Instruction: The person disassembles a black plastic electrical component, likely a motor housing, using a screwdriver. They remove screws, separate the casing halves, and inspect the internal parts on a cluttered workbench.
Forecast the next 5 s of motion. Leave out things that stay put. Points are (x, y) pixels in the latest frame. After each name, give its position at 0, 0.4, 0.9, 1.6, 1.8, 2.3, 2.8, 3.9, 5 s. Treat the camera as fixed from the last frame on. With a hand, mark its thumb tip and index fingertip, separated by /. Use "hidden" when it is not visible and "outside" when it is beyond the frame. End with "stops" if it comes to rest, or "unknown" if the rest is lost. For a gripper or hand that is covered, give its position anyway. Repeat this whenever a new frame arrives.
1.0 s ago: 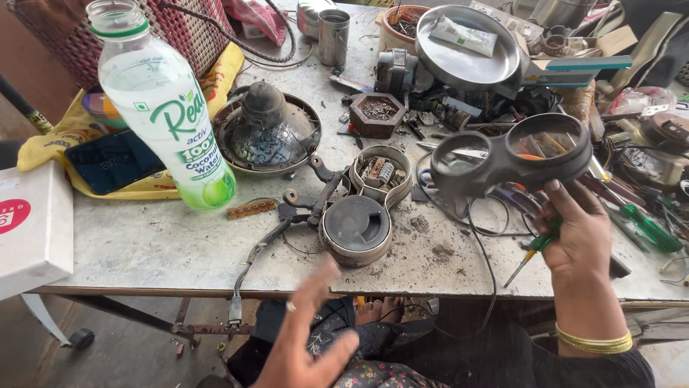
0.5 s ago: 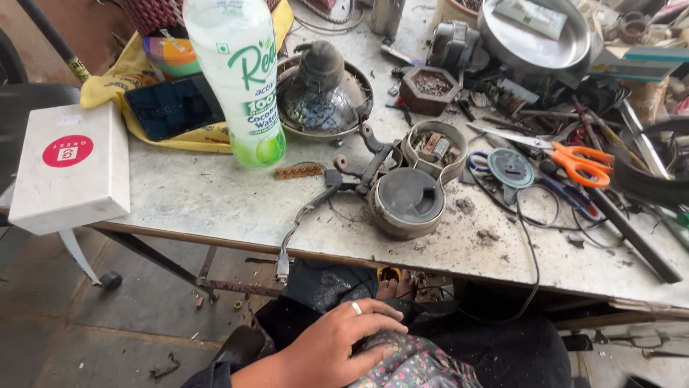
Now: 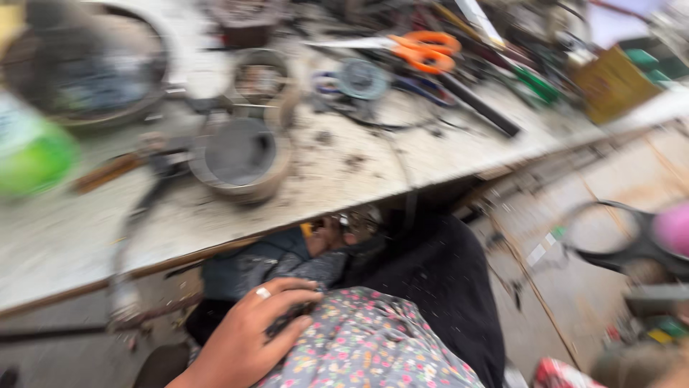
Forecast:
black twin-ring plastic cover: (493, 162) (496, 246) hidden hidden hidden hidden hidden hidden hidden
small green-handled screwdriver: hidden hidden hidden (483, 135) (487, 135) (497, 134) hidden (433, 128) (433, 128)
round blue-green dial disc: (362, 79) (362, 79) (362, 79) (362, 79) (358, 78) (449, 75) (434, 248) hidden hidden
twin-gauge housing with bracket and cable: (248, 129) (248, 129) (248, 129) (248, 129) (252, 128) (252, 129) (253, 130) (260, 165) (273, 173)
left hand: (304, 326)/(315, 299) (332, 332)/(343, 307) (333, 332)/(345, 308) (294, 186)/(199, 121) (291, 191)/(196, 131) (287, 195)/(204, 138) (294, 198)/(193, 136) (241, 256)/(211, 164) (263, 241)/(208, 179)

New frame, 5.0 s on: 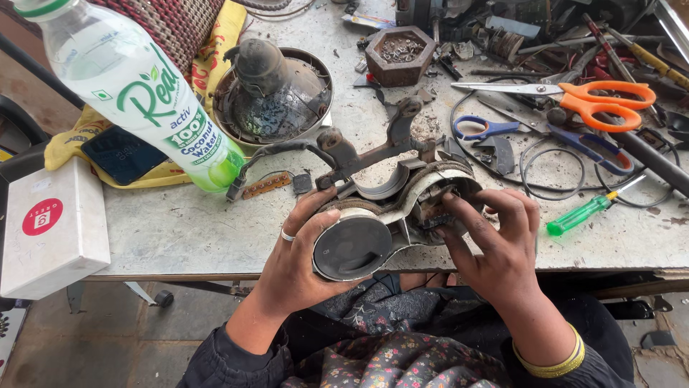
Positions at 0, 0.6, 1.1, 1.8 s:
right hand: (442, 228)/(449, 199) (449, 234)/(446, 203) (433, 254)/(423, 228) (484, 233)/(480, 223)

